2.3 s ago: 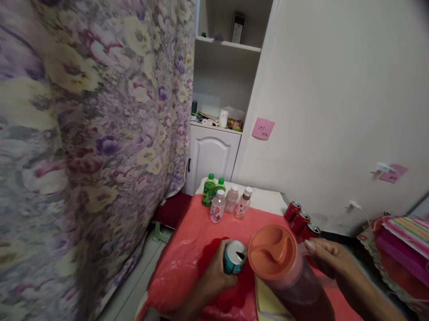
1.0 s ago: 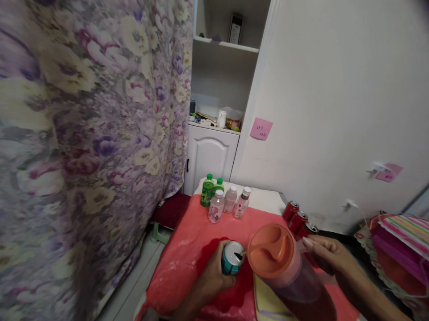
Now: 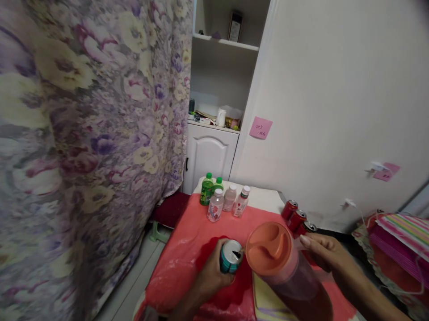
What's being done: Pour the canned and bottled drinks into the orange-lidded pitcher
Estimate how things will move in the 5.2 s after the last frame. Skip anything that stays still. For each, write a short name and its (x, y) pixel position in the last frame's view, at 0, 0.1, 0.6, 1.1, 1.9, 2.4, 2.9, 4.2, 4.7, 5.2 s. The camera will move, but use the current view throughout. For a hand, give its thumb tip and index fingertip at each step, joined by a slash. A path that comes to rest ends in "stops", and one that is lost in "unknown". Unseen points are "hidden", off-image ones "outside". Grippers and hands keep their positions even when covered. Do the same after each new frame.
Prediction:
orange-lidded pitcher: (282, 265) (282, 265) (282, 266) (282, 267) (282, 267) (280, 269) (274, 269) (284, 255) stops
left hand: (235, 274)/(234, 246) (235, 274)/(234, 247) (237, 275)/(234, 247) (238, 275)/(234, 247) (236, 275)/(234, 247) (237, 275)/(234, 247) (236, 276)/(234, 246) (236, 262)/(229, 240) (236, 265)/(230, 239) (239, 269)/(231, 241)
right hand: (300, 236)/(317, 257) (300, 236)/(316, 257) (299, 236)/(317, 257) (299, 238)/(316, 258) (298, 238)/(317, 258) (296, 238)/(317, 261) (298, 244)/(312, 266) (320, 252)/(319, 266) (320, 250)/(316, 261) (319, 252)/(309, 253)

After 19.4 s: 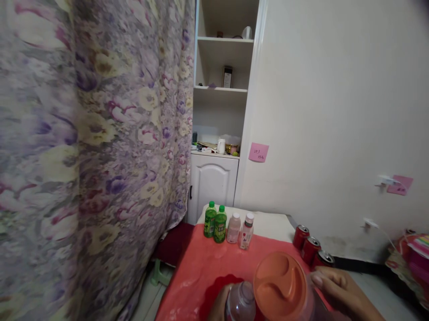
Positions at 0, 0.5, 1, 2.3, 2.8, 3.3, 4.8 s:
orange-lidded pitcher: (287, 292) (287, 293) (288, 294) (292, 292) (294, 292) stops
right hand: (313, 272)/(331, 291) (303, 263)/(324, 283) (299, 263)/(321, 280) (296, 255)/(321, 271) stops

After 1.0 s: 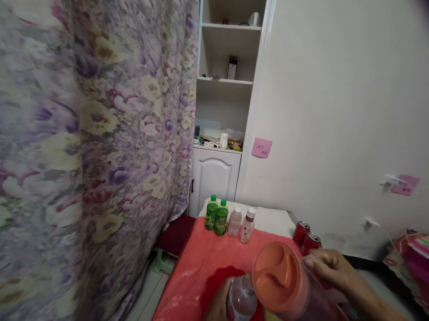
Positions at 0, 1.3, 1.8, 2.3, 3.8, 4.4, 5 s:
right hand: (302, 257)/(323, 275) (300, 250)/(323, 266) (299, 249)/(323, 266) (299, 248)/(322, 265) (298, 248)/(321, 264) stops

